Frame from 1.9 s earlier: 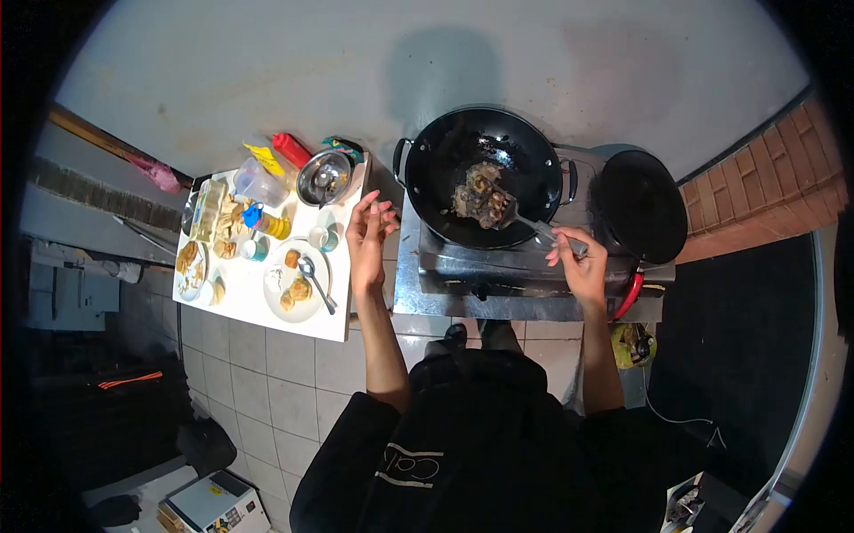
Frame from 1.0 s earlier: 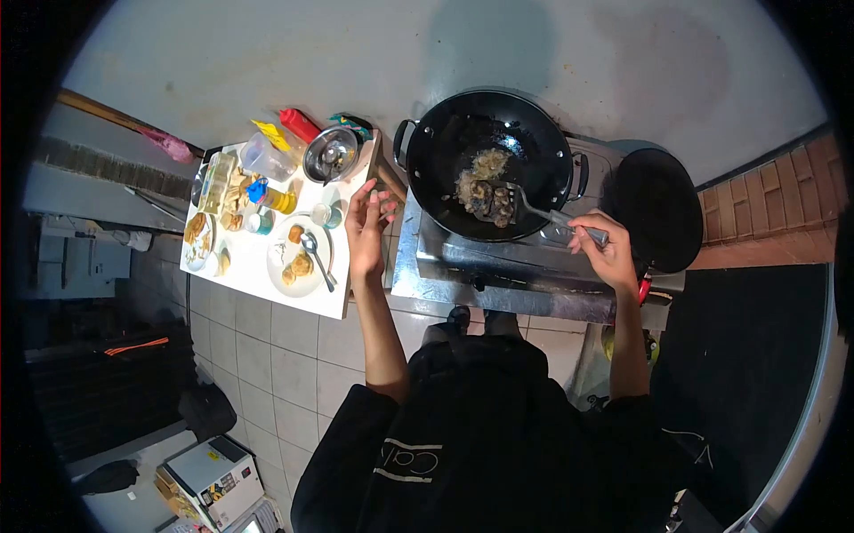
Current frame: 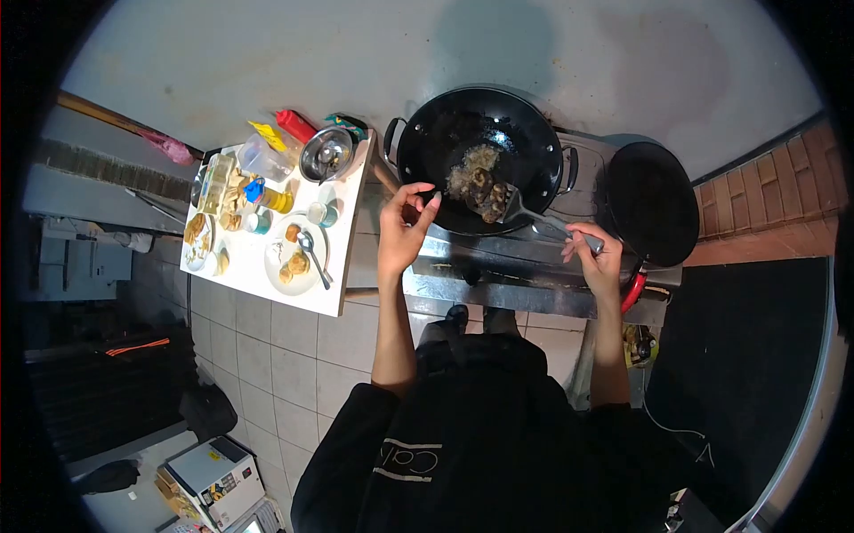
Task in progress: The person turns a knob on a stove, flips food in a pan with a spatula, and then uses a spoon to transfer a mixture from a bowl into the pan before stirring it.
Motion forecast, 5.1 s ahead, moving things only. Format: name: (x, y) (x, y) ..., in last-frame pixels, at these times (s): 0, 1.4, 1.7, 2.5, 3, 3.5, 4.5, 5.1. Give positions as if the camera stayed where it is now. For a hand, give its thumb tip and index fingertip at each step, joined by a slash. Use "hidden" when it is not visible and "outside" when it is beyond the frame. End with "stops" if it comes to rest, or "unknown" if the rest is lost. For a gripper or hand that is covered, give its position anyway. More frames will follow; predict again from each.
metal spatula with grey handle: (539, 217) (519, 220) stops
long metal spoon: (315, 257) (315, 257) (315, 257) (315, 257) (315, 257) (316, 259) (352, 237) (544, 190)
left hand: (438, 197)/(432, 186) (411, 211)/(410, 202) (415, 216)/(415, 206) (392, 233)/(392, 225) (288, 281)/(291, 275) (243, 296)/(247, 291) (290, 236)/(295, 229) (402, 236)/(409, 224)
right hand: (575, 231)/(568, 225) (539, 241)/(539, 232) (535, 246)/(538, 233) (498, 291)/(507, 284) (368, 300)/(371, 298) (329, 280)/(339, 274) (409, 256)/(404, 265) (616, 191)/(595, 194)

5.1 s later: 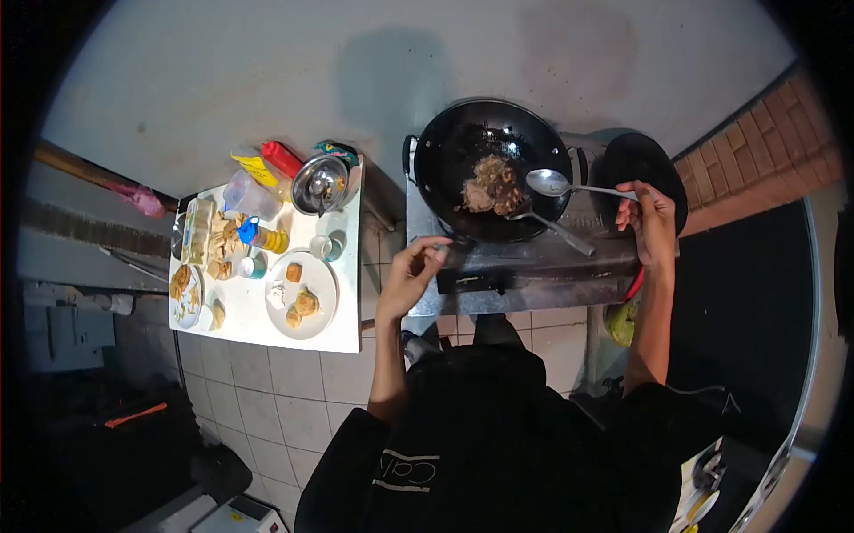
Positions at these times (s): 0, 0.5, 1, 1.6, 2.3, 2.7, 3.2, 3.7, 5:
long metal spoon: (584, 188) (553, 173) (549, 170) (546, 171) (543, 168) (536, 157) (543, 162) (544, 164) (543, 107)
left hand: (446, 253)/(449, 239) (585, 270)/(586, 233) (589, 262)/(593, 241) (585, 256)/(591, 240) (585, 257)/(590, 240) (585, 257)/(592, 240) (587, 256)/(591, 239) (587, 257)/(591, 239) (517, 239)/(514, 222)
right hand: (639, 181)/(620, 186) (581, 147)/(570, 160) (572, 150)/(561, 160) (571, 148)/(560, 160) (568, 146)/(557, 157) (563, 139)/(551, 148) (570, 139)/(558, 150) (574, 144)/(560, 155) (596, 101)/(576, 103)

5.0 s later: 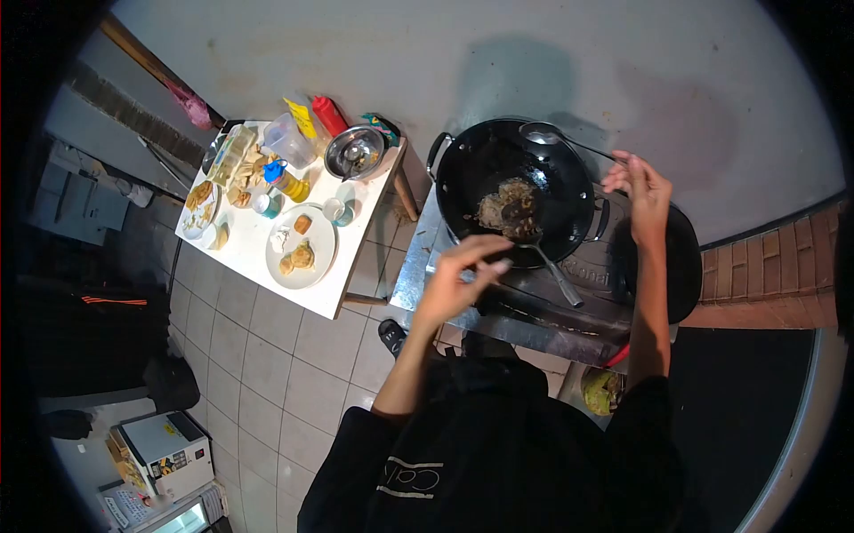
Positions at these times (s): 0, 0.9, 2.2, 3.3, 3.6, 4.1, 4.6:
long metal spoon: (576, 144) (321, 234) (325, 256) stops
left hand: (504, 264)/(509, 246) (249, 256)/(255, 248) (278, 252)/(284, 245) (418, 225)/(425, 216) (429, 232)/(435, 220) (440, 236)/(447, 223) (435, 233)/(442, 221)
right hand: (632, 155)/(613, 151) (351, 259)/(349, 250) (362, 270)/(370, 266) (573, 274)/(576, 270) (575, 272)/(576, 270) (544, 266)/(550, 263) (581, 270)/(578, 265)

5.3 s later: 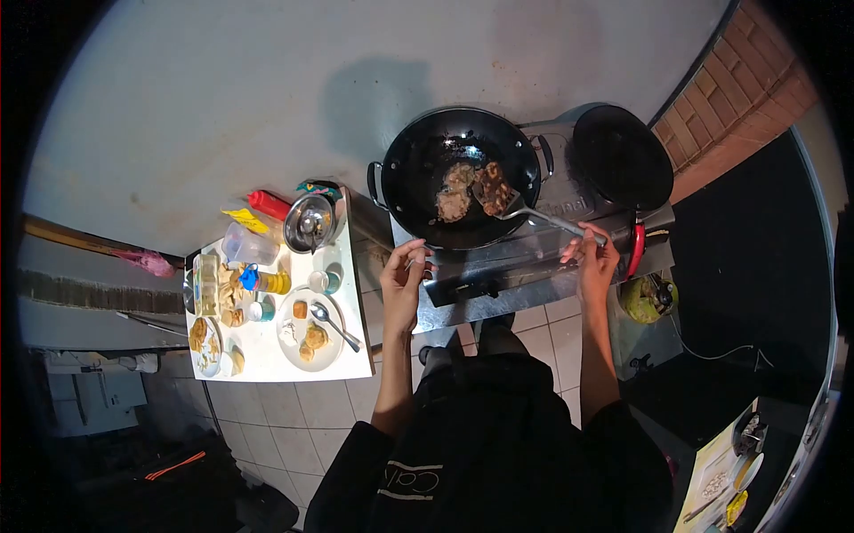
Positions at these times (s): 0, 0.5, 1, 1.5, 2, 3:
metal spatula with grey handle: (540, 215) (535, 218) (527, 215) (533, 203) stops
left hand: (423, 253)/(423, 240) (426, 250)/(427, 237) (437, 237)/(438, 223) (433, 234)/(432, 221) (387, 232)/(386, 220) (402, 234)/(401, 220)
right hand: (588, 230)/(582, 222) (578, 230)/(573, 223) (552, 224)/(551, 215) (568, 209)/(563, 202) (569, 199)/(564, 192) (562, 198)/(561, 192)

